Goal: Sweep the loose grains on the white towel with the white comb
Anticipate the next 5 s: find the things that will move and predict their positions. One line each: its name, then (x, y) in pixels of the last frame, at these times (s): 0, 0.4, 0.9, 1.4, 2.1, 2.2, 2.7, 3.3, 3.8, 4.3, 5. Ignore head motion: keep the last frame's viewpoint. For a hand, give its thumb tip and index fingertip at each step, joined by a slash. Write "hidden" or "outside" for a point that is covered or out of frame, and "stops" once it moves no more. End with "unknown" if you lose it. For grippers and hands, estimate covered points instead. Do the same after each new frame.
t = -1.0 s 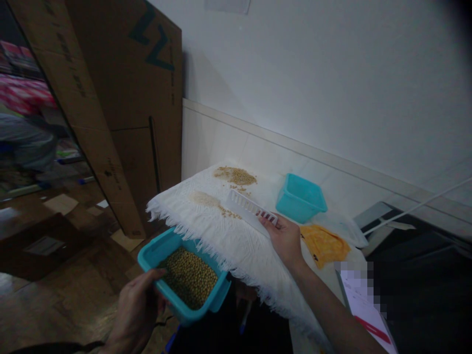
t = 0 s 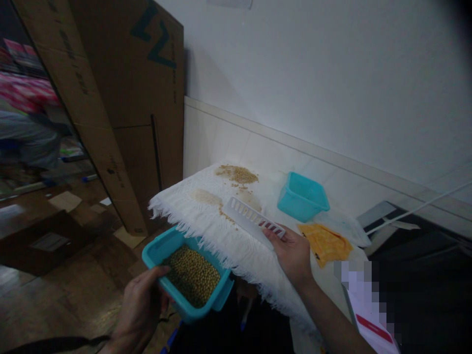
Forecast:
white slotted plastic comb: (253, 221) (252, 221) (250, 227) (265, 240) (260, 246) (260, 246) (253, 245) (254, 231) (250, 236) (246, 247) (250, 232)
small cluster of loose yellow grains: (226, 217) (225, 218) (223, 225) (224, 226) (221, 227) (221, 229) (218, 229) (219, 223) (217, 227) (213, 236) (214, 226)
right hand: (263, 226)/(261, 224) (261, 228)/(259, 225) (260, 233)/(258, 231) (276, 246)/(274, 245) (273, 253)/(270, 250) (273, 253)/(269, 249) (266, 251)/(262, 249) (266, 239)/(263, 237) (261, 244)/(257, 241) (259, 255)/(255, 252) (261, 241)/(259, 238)

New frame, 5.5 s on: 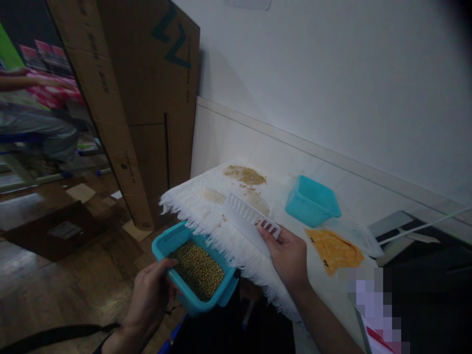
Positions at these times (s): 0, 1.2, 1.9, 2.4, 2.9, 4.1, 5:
white slotted plastic comb: (251, 220) (253, 209) (248, 211) (244, 212) (244, 212) (236, 216) (246, 220)
small cluster of loose yellow grains: (223, 218) (227, 208) (224, 211) (216, 214) (212, 214) (208, 222) hidden
right hand: (259, 226)/(256, 226) (261, 214)/(260, 213) (255, 215)/(254, 214) (253, 215)/(251, 213) (252, 215)/(251, 214) (245, 221)/(243, 224) (260, 222)/(263, 218)

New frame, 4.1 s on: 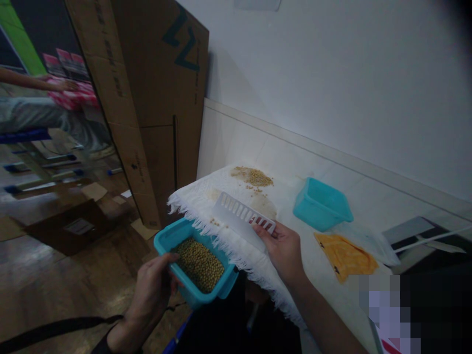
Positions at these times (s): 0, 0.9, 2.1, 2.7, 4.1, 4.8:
white slotted plastic comb: (243, 217) (254, 221) (264, 212) (233, 239) (273, 237) (234, 208)
teal plastic tub of beans: (196, 263) (196, 264) (196, 267) (198, 270) (200, 272) (201, 273)
small cluster of loose yellow grains: (215, 222) hidden hidden (256, 189) stops
left hand: (180, 252)/(177, 274) (180, 254)/(175, 274) (182, 254)/(174, 277) (183, 256)/(178, 280) stops
right hand: (252, 223)/(250, 225) (268, 224)/(271, 220) (273, 220)/(278, 220) (258, 251)/(243, 241) (289, 236)/(294, 234) (241, 209)/(244, 209)

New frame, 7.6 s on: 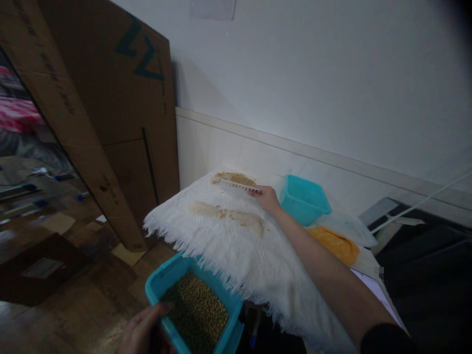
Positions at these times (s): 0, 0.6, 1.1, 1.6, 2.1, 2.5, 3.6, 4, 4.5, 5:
white slotted plastic comb: (240, 188) (245, 216) (241, 205) (246, 220) (254, 215) (247, 236) (251, 249) (265, 262) (265, 267) (264, 269)
small cluster of loose yellow grains: (235, 216) (234, 221) (230, 221) (230, 224) (227, 228) (224, 229) (224, 240) (223, 241) (223, 243) (223, 245)
right hand: (246, 192)/(245, 191) (257, 216)/(253, 213) (248, 203)/(247, 203) (260, 220)/(255, 217) (264, 219)/(261, 216) (258, 240)/(249, 236) (268, 250)/(253, 248) (285, 263)/(269, 264) (284, 271)/(265, 268) (282, 271)/(265, 271)

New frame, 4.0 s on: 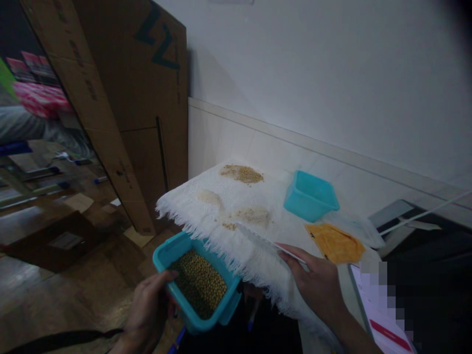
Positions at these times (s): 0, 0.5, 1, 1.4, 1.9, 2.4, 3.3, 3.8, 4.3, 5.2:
white slotted plastic comb: (268, 248) (268, 252) (267, 253) (259, 264) (263, 242) (259, 246) (252, 247) (252, 237) (247, 231) (270, 221)
small cluster of loose yellow grains: (229, 226) (229, 227) (229, 230) (228, 226) (228, 225) (224, 228) (224, 233) (220, 225) (219, 226) (239, 216)
right hand: (287, 250)/(272, 250) (286, 257)/(268, 253) (284, 257)/(267, 255) (277, 266)/(260, 261) (278, 246)/(264, 245) (275, 247)/(261, 247) (270, 249)/(255, 249) (267, 242)/(255, 240) (259, 237)/(249, 233) (280, 228)/(275, 226)

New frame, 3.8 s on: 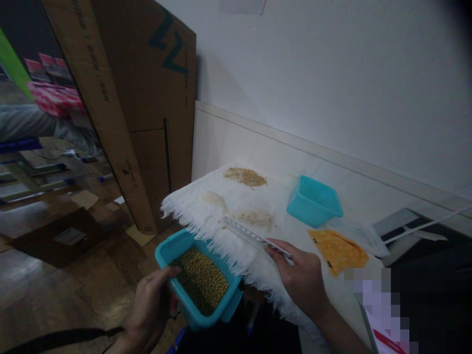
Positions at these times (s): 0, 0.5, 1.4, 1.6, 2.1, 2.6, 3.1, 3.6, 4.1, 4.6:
white slotted plastic comb: (255, 239) (250, 233) (273, 224) (266, 225) (261, 226) (274, 240) (276, 246) (273, 245) (271, 245) (269, 244)
small cluster of loose yellow grains: (223, 226) (223, 227) (242, 218) (238, 220) (237, 223) (237, 222) (236, 221) (234, 221) (233, 221) (235, 228)
right hand: (270, 245)/(259, 242) (262, 239)/(252, 236) (283, 232)/(278, 229) (277, 231)/(272, 230) (274, 233)/(269, 230) (287, 247)/(277, 244) (292, 251)/(280, 250) (288, 249)/(278, 248) (286, 249)/(276, 247) (283, 250)/(273, 247)

